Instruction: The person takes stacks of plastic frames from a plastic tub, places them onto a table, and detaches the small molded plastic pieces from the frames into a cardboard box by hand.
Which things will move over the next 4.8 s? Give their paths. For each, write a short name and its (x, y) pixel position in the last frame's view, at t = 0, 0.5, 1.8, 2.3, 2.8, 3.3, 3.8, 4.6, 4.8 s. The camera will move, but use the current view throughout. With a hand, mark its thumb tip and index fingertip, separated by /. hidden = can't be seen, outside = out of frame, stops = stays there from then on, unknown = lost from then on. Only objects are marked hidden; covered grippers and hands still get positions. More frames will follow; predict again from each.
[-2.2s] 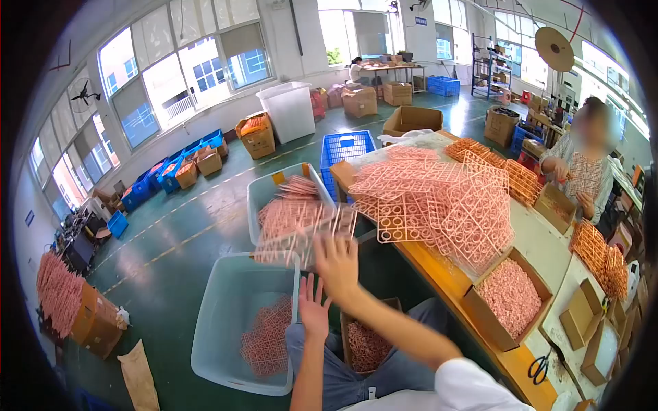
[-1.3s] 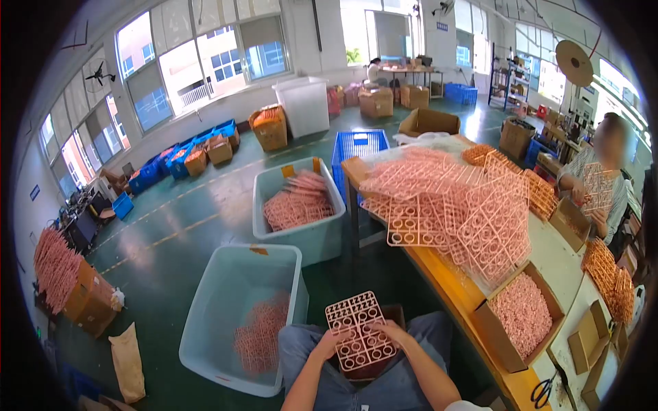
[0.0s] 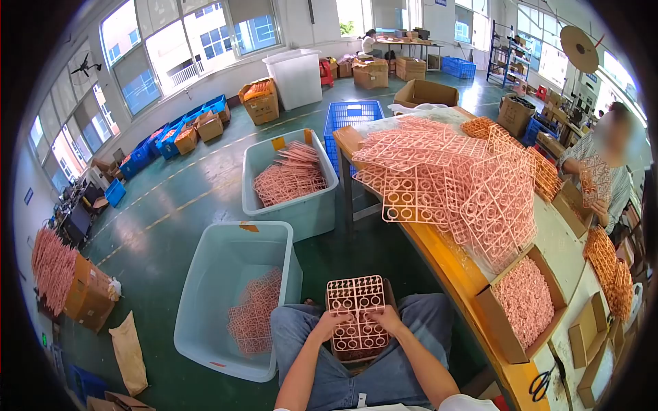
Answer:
pink plastic frame with rings: (358, 313) (358, 318) (361, 324) (363, 325) (362, 322) (357, 313) (364, 301) stops
left hand: (350, 317)/(350, 311) (346, 320)/(350, 315) (354, 312)/(352, 309) (346, 314)/(350, 312) (345, 310)/(346, 306) (336, 304)/(338, 301) (350, 311)/(353, 309) (356, 313)/(353, 316) (357, 315)/(355, 313)
right hand: (368, 314)/(365, 312) (366, 316)/(365, 313) (374, 309)/(372, 312) (375, 311)/(372, 310) (376, 308)/(373, 306) (368, 319)/(365, 315) (375, 314)/(375, 309) stops

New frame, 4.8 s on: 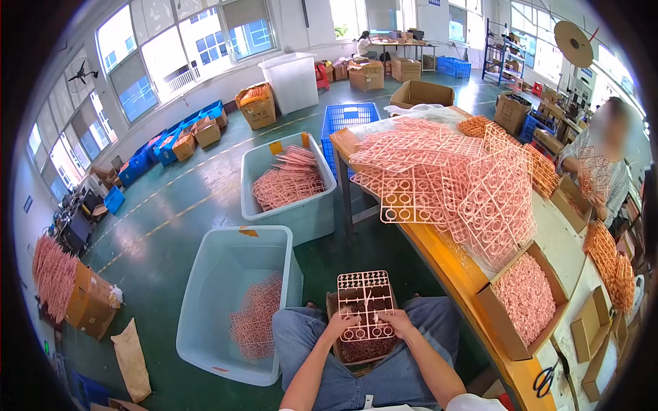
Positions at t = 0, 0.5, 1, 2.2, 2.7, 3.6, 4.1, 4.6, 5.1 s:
pink plastic frame with rings: (366, 306) (366, 305) (365, 306) (358, 296) (357, 291) (363, 294) stops
left hand: (359, 317)/(357, 315) (354, 320)/(356, 315) (352, 318)/(356, 314) (352, 314)/(353, 302) (357, 321)/(350, 315) (360, 316)/(353, 304) stops

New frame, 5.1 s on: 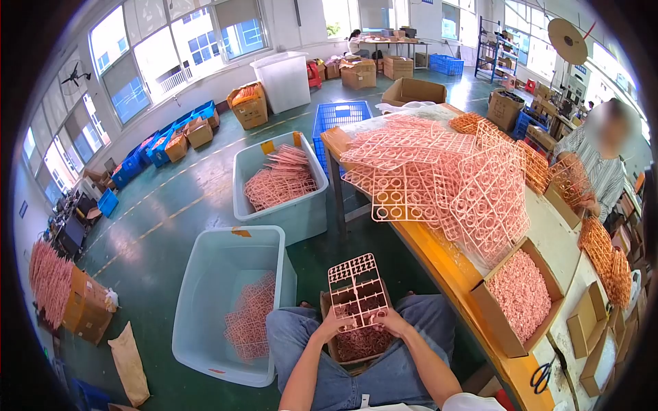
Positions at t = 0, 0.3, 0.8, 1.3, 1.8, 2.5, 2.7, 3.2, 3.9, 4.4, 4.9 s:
pink plastic frame with rings: (358, 293) (356, 290) (358, 293) (356, 292) (354, 291) (354, 292) (350, 286) (411, 341) (584, 318) stops
left hand: (354, 320)/(345, 305) (355, 319)/(342, 305) (355, 320)/(344, 308) (349, 321)/(342, 310) (347, 319)/(339, 310) (344, 312)/(341, 298) (336, 309)/(337, 293) (348, 338)/(355, 336) (350, 349)/(350, 343) stops
right hand: (372, 321)/(366, 317) (372, 317)/(372, 314) (370, 316)/(372, 312) (367, 314)/(366, 315) (371, 314)/(371, 313) (370, 308)/(367, 303) (376, 303)/(366, 305) (475, 372)/(461, 381) (604, 345)/(600, 352) (537, 230)/(545, 215) (520, 215)/(526, 202)

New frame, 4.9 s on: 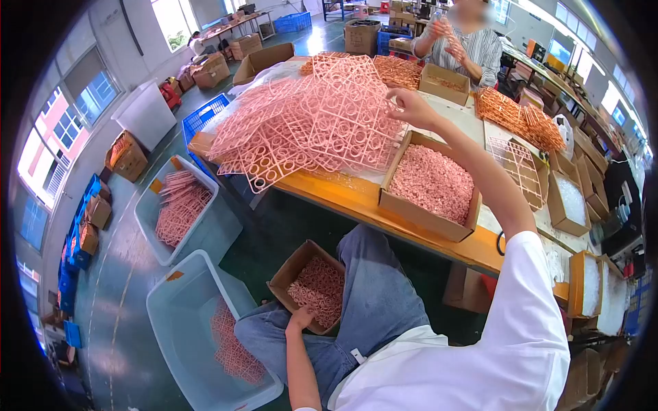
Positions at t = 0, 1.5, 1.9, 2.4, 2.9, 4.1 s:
pink plastic frame with rings: (355, 123) (274, 276) (289, 273) (292, 271) stops
left hand: (316, 312)/(312, 308) (268, 297)/(265, 281) (293, 287)/(281, 281) (296, 284)/(281, 282) (294, 285)/(282, 281) (294, 290)/(285, 280)
right hand: (389, 114)/(390, 100) (295, 270)/(298, 266) (306, 274)/(305, 272) (304, 272)/(303, 270) (307, 276)/(304, 275) (308, 269)/(306, 268)

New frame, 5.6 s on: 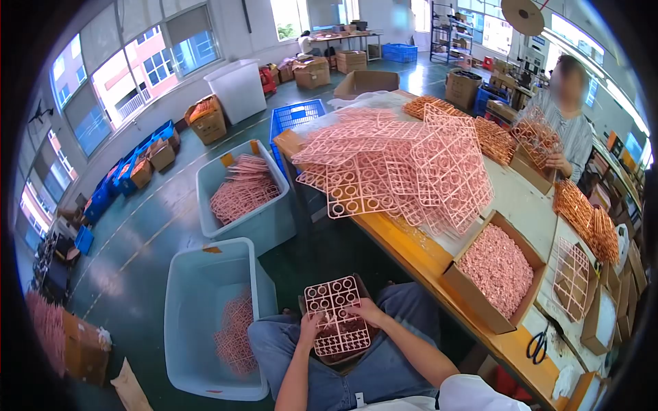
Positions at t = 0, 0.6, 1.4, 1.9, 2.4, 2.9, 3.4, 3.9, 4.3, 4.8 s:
pink plastic frame with rings: (337, 316) (335, 319) (339, 317) (339, 321) (341, 327) stops

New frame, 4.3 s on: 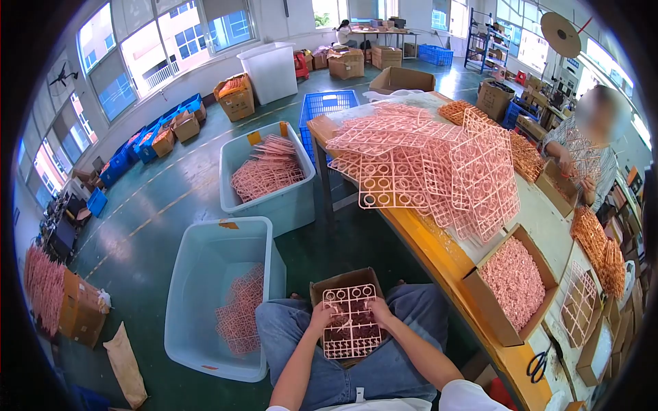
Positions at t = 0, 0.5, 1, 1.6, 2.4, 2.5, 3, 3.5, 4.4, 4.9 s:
right hand: (366, 303)/(363, 302) (361, 299)/(359, 299) (359, 303)/(359, 299) (367, 289)/(364, 288) (367, 290)/(365, 291) (367, 290)/(365, 291) (363, 293)/(364, 293) (359, 293)/(356, 293) (359, 295)/(356, 294) (364, 290)/(355, 290)

